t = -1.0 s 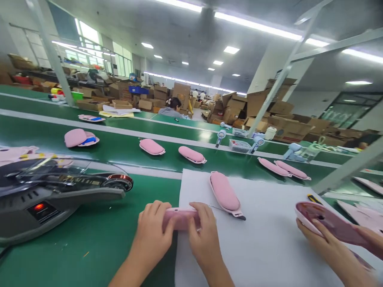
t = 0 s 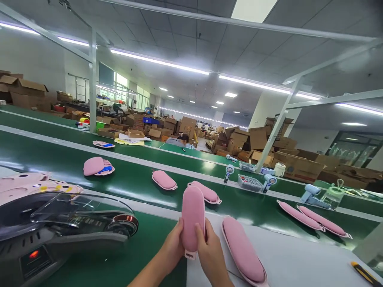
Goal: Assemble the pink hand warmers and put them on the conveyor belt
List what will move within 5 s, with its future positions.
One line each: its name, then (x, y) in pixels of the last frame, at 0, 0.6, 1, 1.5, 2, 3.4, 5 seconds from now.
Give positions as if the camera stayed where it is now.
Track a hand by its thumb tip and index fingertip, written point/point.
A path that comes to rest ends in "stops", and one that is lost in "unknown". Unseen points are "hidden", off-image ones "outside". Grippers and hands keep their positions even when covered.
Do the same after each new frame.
pink oval hand warmer: (193, 218) (206, 237) (192, 223) (194, 197) (213, 195) stops
pink oval hand warmer: (164, 180) (164, 180) (164, 180) (164, 180) (166, 185) (177, 231) (206, 248)
left hand: (184, 213)/(196, 215) (189, 223)/(190, 233) (184, 220)/(188, 220) (184, 217)/(181, 211) (179, 223)/(183, 225) (179, 209)/(194, 216) (191, 235)/(210, 247)
right hand: (196, 221)/(192, 220) (207, 219)/(203, 223) (193, 227)/(190, 226) (196, 203)/(196, 202) (173, 190)/(177, 185) (208, 235)/(206, 216) (202, 256)/(204, 266)

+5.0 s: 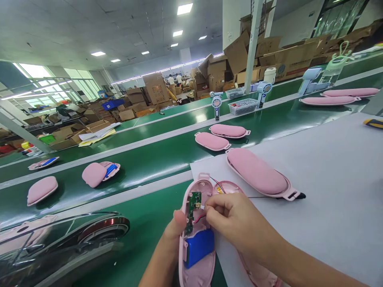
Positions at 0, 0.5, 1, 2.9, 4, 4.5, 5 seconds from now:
pink oval hand warmer: (197, 235) (202, 242) (204, 236) (213, 250) (199, 230) (202, 231) (244, 237)
right hand: (211, 216)/(217, 227) (209, 215)/(216, 227) (218, 184)/(210, 171) (214, 218)/(221, 231) unknown

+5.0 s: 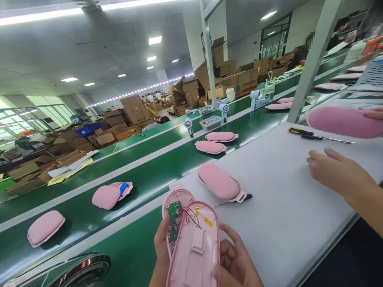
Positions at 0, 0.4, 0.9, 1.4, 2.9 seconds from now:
pink oval hand warmer: (189, 243) (203, 254) outside outside (193, 281)
left hand: (171, 212)/(186, 208) (193, 229)/(178, 207) (185, 247)/(167, 222) (181, 275)/(184, 234) (170, 239)/(172, 231)
right hand: (218, 260)/(219, 225) (238, 248)/(230, 230) outside/(206, 255) (230, 284)/(215, 238) (199, 253)/(192, 238)

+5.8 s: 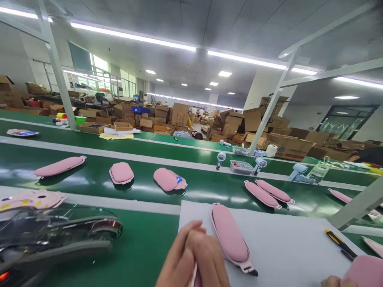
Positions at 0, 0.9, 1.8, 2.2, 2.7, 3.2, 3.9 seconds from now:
pink oval hand warmer: hidden outside (182, 270) (174, 264) (174, 263) (174, 259) (172, 255)

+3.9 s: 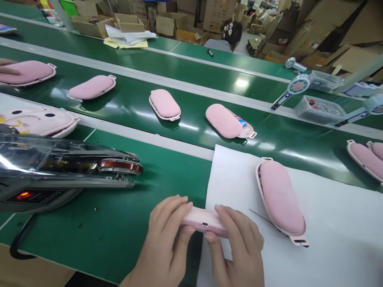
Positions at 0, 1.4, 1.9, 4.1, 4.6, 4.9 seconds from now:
pink oval hand warmer: (203, 220) (198, 218) (205, 219) (240, 122) stops
pink oval hand warmer: (165, 104) (165, 104) (165, 104) (180, 113) (193, 111) (253, 160)
left hand: (185, 225)/(193, 211) (179, 228)/(187, 230) (188, 224)/(192, 217) unknown
right hand: (214, 231)/(215, 214) (217, 237)/(209, 226) (227, 236)/(225, 221) (188, 121)/(196, 113) (189, 123)/(205, 110) (190, 166)/(217, 140)

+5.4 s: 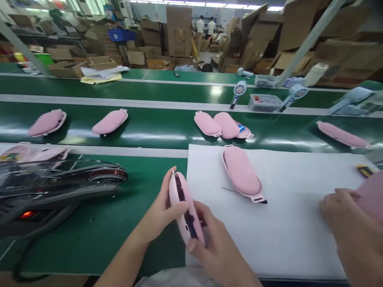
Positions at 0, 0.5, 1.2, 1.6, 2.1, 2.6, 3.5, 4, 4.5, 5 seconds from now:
pink oval hand warmer: (186, 211) (166, 216) (168, 224) (167, 221) (165, 217) (167, 215) (177, 212) (169, 219) (161, 225) (166, 224)
left hand: (186, 201)/(175, 169) (168, 187)/(181, 194) (172, 188)/(181, 195) (172, 190)/(179, 198) (172, 188)/(186, 181) (173, 188)/(187, 181) (180, 191)/(188, 180) (174, 190)/(186, 181) stops
right hand: (266, 201)/(246, 193) (206, 215)/(195, 200) (187, 204)/(181, 213) (182, 202)/(183, 212) (180, 203)/(181, 209) (182, 203)/(184, 208) (203, 176)/(201, 180) (200, 180)/(197, 182) (189, 201)/(191, 212) (185, 211)/(187, 219)

